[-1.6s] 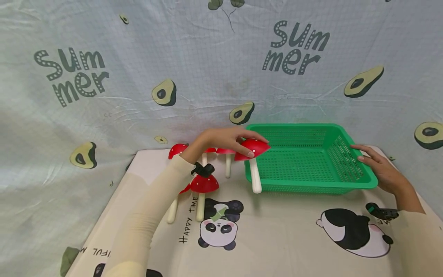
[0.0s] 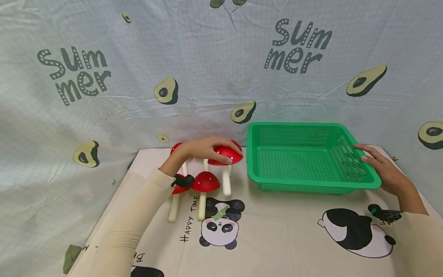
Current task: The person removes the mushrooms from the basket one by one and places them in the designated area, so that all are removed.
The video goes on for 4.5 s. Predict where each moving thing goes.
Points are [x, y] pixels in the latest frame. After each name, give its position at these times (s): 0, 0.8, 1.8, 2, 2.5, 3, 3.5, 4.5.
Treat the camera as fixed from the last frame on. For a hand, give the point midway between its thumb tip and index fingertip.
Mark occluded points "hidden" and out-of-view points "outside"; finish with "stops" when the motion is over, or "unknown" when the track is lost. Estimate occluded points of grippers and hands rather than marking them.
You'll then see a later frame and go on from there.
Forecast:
red-capped toy mushroom with white stem: [226, 165] [231, 169] [233, 180] [233, 181] [234, 184] [234, 186] stops
left hand: [232, 159] [232, 161] [234, 172] [235, 173] [236, 176] [236, 180] [236, 181] [236, 184]

